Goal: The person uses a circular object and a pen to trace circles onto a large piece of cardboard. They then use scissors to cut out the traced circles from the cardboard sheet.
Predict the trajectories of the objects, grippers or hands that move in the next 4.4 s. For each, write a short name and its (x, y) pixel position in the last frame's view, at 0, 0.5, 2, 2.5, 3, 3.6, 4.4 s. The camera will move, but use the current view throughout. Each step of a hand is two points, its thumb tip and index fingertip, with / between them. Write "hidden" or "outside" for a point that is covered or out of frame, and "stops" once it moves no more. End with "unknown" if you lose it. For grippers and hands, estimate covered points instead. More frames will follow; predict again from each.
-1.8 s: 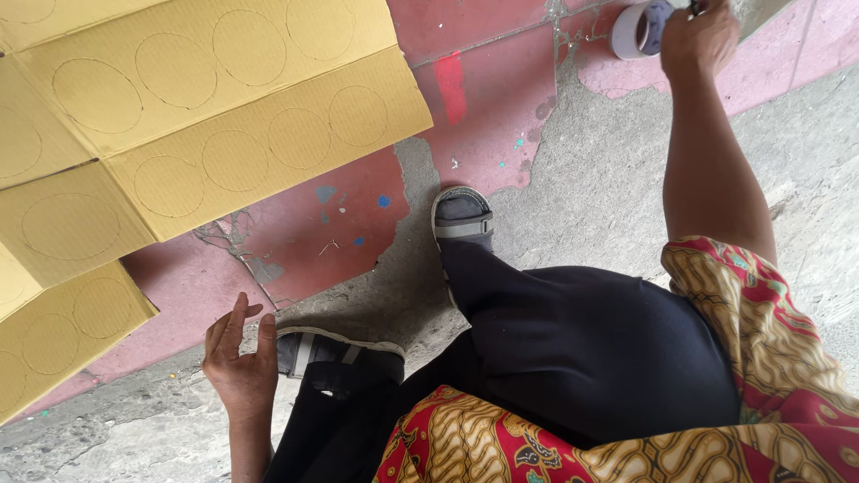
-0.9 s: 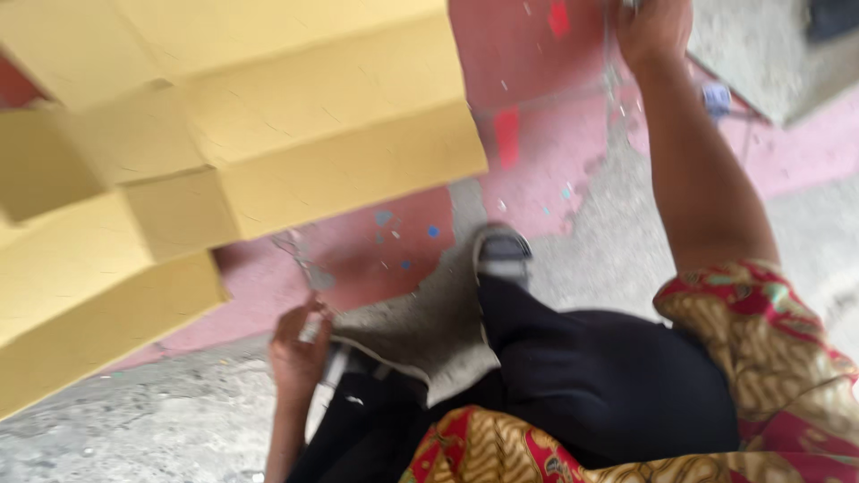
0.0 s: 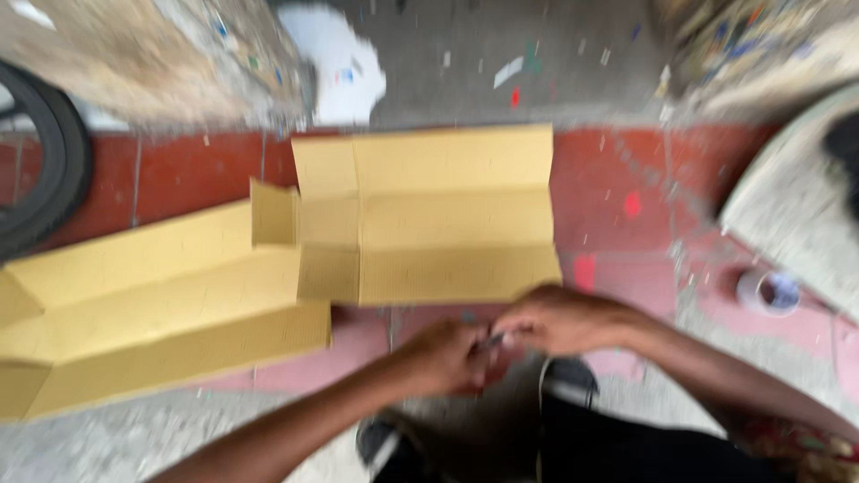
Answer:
black-handled scissors: (491, 341) (543, 295) (589, 347) (568, 343) (555, 333) stops
yellow cardboard sheet with traced circles: (419, 219) (419, 219) (499, 275) (514, 282) (530, 275) (520, 230) (557, 281)
left hand: (495, 352)/(489, 336) (554, 286)/(564, 282) (453, 266)/(456, 264) (448, 269)/(446, 278) (451, 268)/(452, 286) (438, 241)/(431, 239) (442, 267)/(425, 264)
right hand: (511, 335)/(500, 326) (576, 337)/(570, 323) (585, 365)/(594, 371) (564, 358)/(582, 364) (549, 350)/(562, 348) (546, 347)/(562, 354) (548, 359)/(560, 370)

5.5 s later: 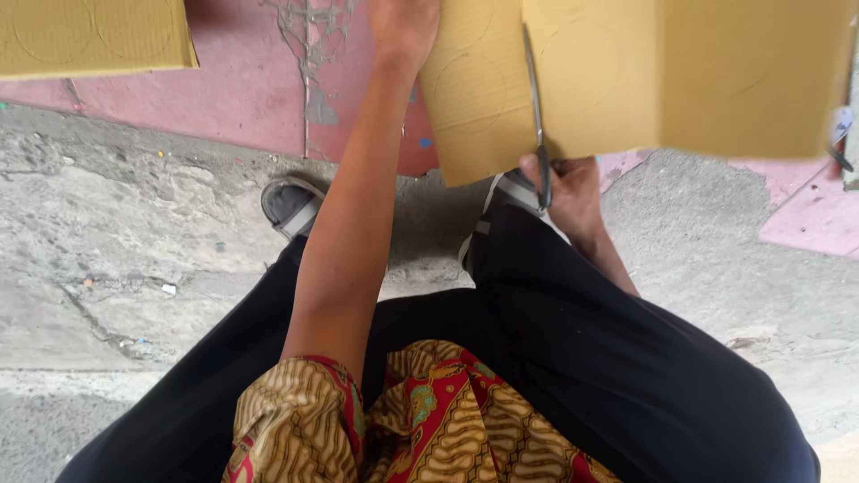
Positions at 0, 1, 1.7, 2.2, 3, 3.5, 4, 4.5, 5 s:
black-handled scissors: (541, 134) (551, 170) (538, 155) (547, 137) (541, 130) (540, 134) (550, 122) (562, 112) (564, 98)
yellow cardboard sheet with traced circles: hidden (587, 88) (563, 84) (594, 84) (593, 69) (611, 63) (622, 55) (635, 46) (644, 44)
right hand: (526, 155)/(536, 167) (560, 181)/(536, 218) (540, 175)/(535, 204) (540, 156)/(536, 190) (525, 157)/(546, 177) (523, 155)/(548, 175) (526, 155)/(549, 168) (537, 146)/(567, 160) (536, 135)/(573, 154)

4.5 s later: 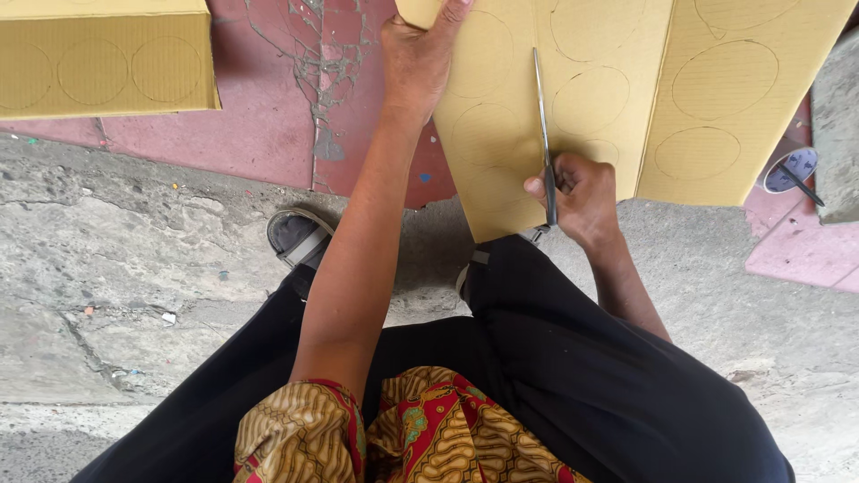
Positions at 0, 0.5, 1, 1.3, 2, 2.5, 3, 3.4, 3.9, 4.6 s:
black-handled scissors: (546, 150) (547, 138) (549, 127) (551, 146) (548, 132) (567, 120) (572, 83) (571, 75) (559, 54) outside
yellow cardboard sheet with traced circles: (611, 94) (618, 93) (627, 84) (632, 78) (629, 78) (628, 63) (612, 49) (554, 62) (526, 65) (534, 88)
left hand: outside/(463, 10) outside/(467, 4) outside outside outside outside outside outside outside outside
right hand: (523, 181)/(552, 194) (522, 171)/(557, 189) (524, 164)/(559, 179) (528, 167)/(550, 178) (522, 167)/(540, 179) (543, 152)/(564, 164) (548, 136)/(598, 149) (563, 110)/(575, 143) (590, 75)/(560, 126) outside/(542, 50)

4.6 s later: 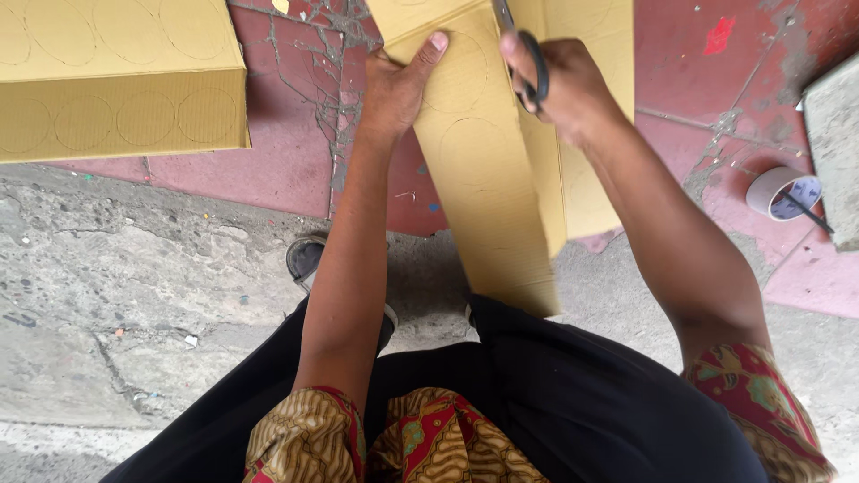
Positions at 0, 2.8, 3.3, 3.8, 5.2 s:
black-handled scissors: (510, 34) (559, 215) (571, 202) (574, 198) (545, 120)
yellow cardboard sheet with traced circles: (517, 121) hidden (566, 135) (572, 144) outside
right hand: (505, 33)/(517, 88) (544, 237)/(554, 238) (553, 230)/(562, 212) (560, 223)/(566, 207) (534, 89)/(531, 83)

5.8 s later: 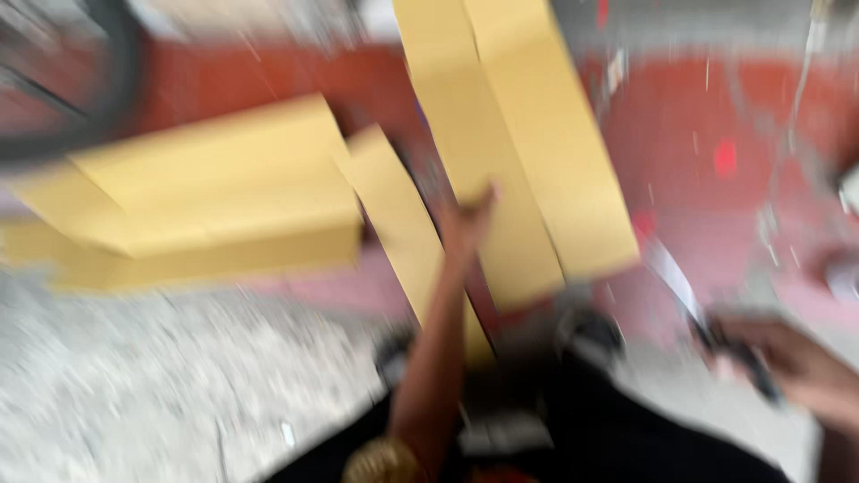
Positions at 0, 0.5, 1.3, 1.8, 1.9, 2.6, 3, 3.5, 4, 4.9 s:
black-handled scissors: (701, 322) (629, 299) (612, 281) (602, 327) (627, 323) (611, 275) (603, 280) (610, 271) (618, 294) (625, 297)
yellow cardboard sheet with traced circles: (517, 134) (589, 233) (601, 242) (566, 236) (574, 239) (596, 235) (601, 229) (601, 227) (599, 228) (591, 223)
left hand: (495, 190)/(472, 175) (527, 199)/(531, 217) (545, 206)/(539, 230) (536, 196)/(516, 227) (531, 196)/(510, 226) (549, 214)/(549, 218) (548, 217)/(549, 218) (533, 203)/(542, 205) (532, 179)/(533, 186) (515, 177)/(516, 178)
right hand: (717, 328)/(697, 318) (647, 321)/(642, 347) (622, 298)/(606, 313) (607, 346)/(599, 369) (626, 344)/(624, 366) (608, 295)/(614, 311) (599, 304)/(602, 310) (602, 293)/(610, 296) (606, 321)/(624, 330) (615, 326)/(645, 329)

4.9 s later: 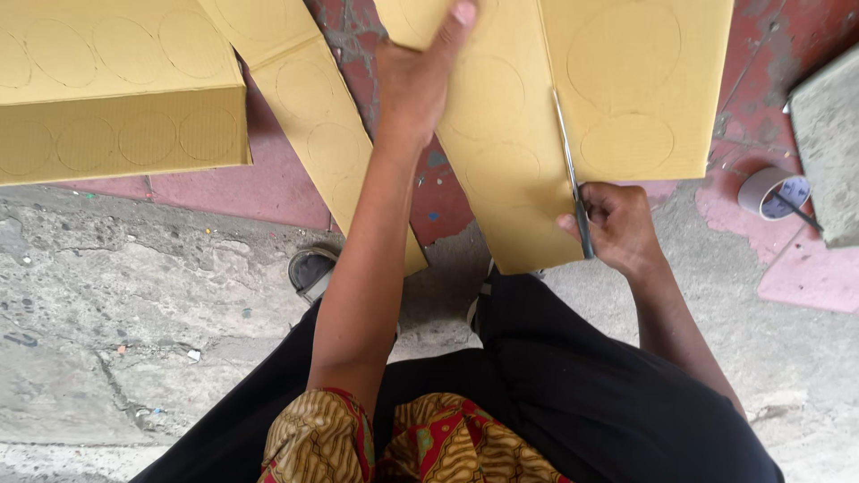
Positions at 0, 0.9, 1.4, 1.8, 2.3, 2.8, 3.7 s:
black-handled scissors: (574, 185) (532, 165) (564, 154) (580, 145) (592, 131) (597, 106) (518, 69)
yellow cardboard sheet with traced circles: (557, 87) (491, 8) (549, 35) (562, 29) (587, 30) (579, 40) (486, 99)
left hand: (462, 4)/(461, 12) outside outside (483, 6)/outside (516, 38)/(506, 31) (512, 43)/(505, 30) (454, 45)/(452, 50)
right hand: (559, 218)/(590, 221) (523, 192)/(551, 190) (551, 197)/(578, 195) (564, 187)/(595, 193) (568, 174)/(609, 188) (573, 151)/(610, 166) (502, 89)/(536, 121)

